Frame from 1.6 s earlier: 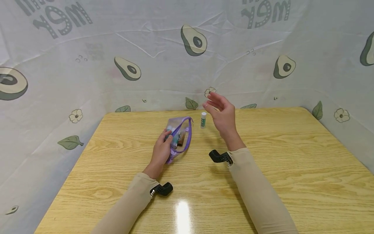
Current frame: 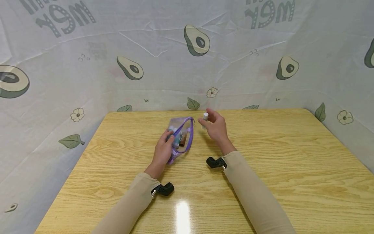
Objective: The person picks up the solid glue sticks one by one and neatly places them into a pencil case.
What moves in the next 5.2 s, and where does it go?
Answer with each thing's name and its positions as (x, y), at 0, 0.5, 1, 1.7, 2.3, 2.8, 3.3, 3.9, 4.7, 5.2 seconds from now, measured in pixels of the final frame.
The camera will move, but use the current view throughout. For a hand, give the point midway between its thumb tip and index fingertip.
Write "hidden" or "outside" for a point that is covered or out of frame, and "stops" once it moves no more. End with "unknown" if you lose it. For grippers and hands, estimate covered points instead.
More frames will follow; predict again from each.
white and green glue stick: (206, 121) (205, 121) (205, 121) (203, 122) (200, 124) (198, 126) (192, 129) (191, 130) (189, 134) (187, 136)
right hand: (207, 114) (206, 117) (207, 118) (207, 118) (204, 119) (202, 121) (197, 124) (196, 126) (194, 129) (192, 132)

